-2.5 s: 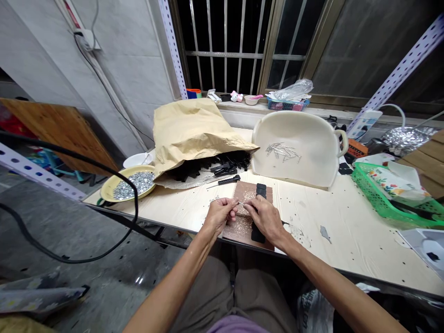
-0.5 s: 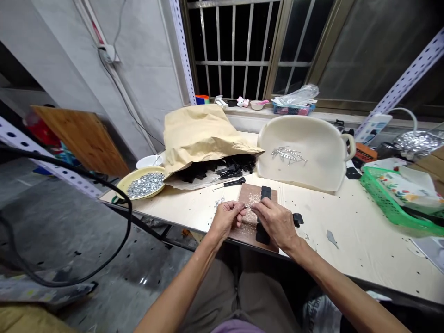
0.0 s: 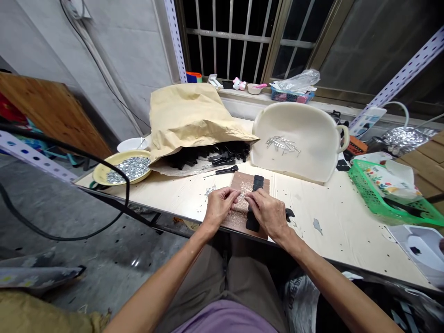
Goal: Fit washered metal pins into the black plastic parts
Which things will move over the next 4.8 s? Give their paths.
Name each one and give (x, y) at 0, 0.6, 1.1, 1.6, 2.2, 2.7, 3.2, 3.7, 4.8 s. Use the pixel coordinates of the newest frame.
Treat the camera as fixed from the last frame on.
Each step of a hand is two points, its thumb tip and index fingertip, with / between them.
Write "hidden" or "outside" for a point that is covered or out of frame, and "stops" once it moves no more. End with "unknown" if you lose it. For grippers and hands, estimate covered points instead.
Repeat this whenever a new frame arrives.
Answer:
black plastic forked part with metal pin: (265, 203) (265, 206) (264, 204) (265, 207) (262, 207) (262, 206) (261, 207) (273, 203) (284, 193)
left hand: (241, 191)/(240, 198) (242, 192)/(239, 199) (243, 191)/(239, 199) (244, 193)/(239, 202) (240, 191)/(235, 201) (240, 194)/(234, 202) (236, 187)/(235, 202) (251, 194)/(246, 200) (241, 188)/(243, 191)
right hand: (249, 198)/(248, 199) (246, 199)/(246, 198) (247, 198)/(247, 199) (247, 200)/(247, 199) (243, 198)/(245, 201) (242, 201)/(242, 203) (245, 200)/(245, 202) (257, 199)/(254, 199) (270, 186)/(269, 189)

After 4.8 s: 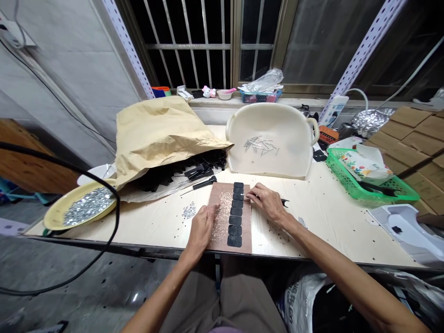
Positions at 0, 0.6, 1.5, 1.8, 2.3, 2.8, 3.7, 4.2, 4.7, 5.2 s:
black plastic forked part with metal pin: (264, 199) (256, 183) (254, 195) (257, 186) (260, 188) (262, 201) (265, 192) (264, 200) (260, 195) (262, 199)
left hand: (215, 205)/(221, 205) (215, 207)/(221, 207) (215, 207)/(220, 207) (214, 207)/(219, 207) (215, 208)/(219, 209) (231, 206)/(233, 193) (227, 208)/(229, 193) (222, 220)/(220, 206) stops
right hand: (248, 194)/(249, 197) (242, 192)/(242, 197) (240, 195)/(242, 200) (243, 186)/(243, 188) (248, 187)/(248, 188) (251, 196)/(249, 198) (256, 190)/(262, 194) (252, 199)/(261, 204) (246, 192)/(255, 198) (247, 204)/(256, 209)

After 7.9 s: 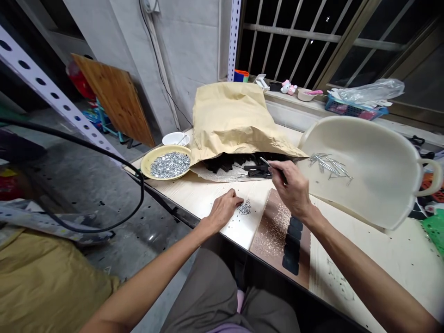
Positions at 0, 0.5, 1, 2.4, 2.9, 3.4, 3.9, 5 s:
black plastic forked part with metal pin: (279, 172) (288, 225) (279, 222) (284, 235) (282, 237) (288, 239) (304, 241) (346, 253)
left hand: (240, 204)/(244, 203) (244, 197)/(244, 201) (256, 208)/(256, 209) (268, 221)/(264, 229) (265, 223)/(261, 229) (269, 225)/(267, 233) (292, 227)/(289, 233) unknown
right hand: (274, 173)/(267, 165) (283, 220)/(274, 211) (274, 221)/(266, 213) (284, 244)/(270, 231) (278, 239)/(270, 228) (278, 243)/(274, 234) (297, 242)/(292, 236) (339, 239)/(335, 241)

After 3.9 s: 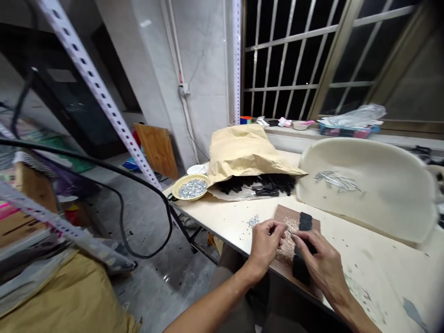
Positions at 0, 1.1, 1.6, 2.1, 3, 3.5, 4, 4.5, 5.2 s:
black plastic forked part with metal pin: (309, 245) (378, 271) (377, 275) (379, 271) (340, 261) (338, 259) (326, 254) (298, 233) (298, 227)
right hand: (296, 239)/(293, 236) (354, 248)/(351, 252) (351, 250)/(350, 252) (352, 247)/(347, 246) (322, 250)/(317, 245) (319, 246)/(313, 242) (310, 244)/(308, 241) (286, 225)/(282, 217) (295, 229)/(279, 220)

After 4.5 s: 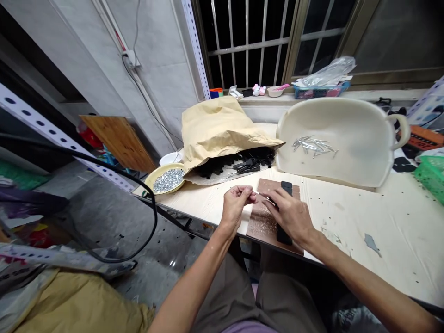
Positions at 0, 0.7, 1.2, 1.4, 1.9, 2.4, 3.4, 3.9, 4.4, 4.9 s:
black plastic forked part with metal pin: (276, 205) (276, 199) (284, 212) (287, 209) (292, 213) (305, 214) (308, 211) (307, 211) (310, 213) (323, 212)
left hand: (253, 186)/(253, 189) (250, 188)/(251, 194) (259, 194)/(258, 200) (262, 195)/(261, 201) (269, 196)/(267, 202) (284, 195)/(279, 202) (286, 194)/(284, 199) (286, 197)/(282, 202) (288, 197)/(283, 205) (275, 194)/(275, 206)
right hand: (265, 200)/(261, 193) (274, 202)/(259, 196) (274, 205)/(272, 202) (277, 207)/(274, 203) (282, 207)/(277, 205) (292, 205)/(287, 205) (295, 204)/(289, 205) (294, 205)/(291, 210) (296, 206)/(292, 208) (305, 203)/(301, 205)

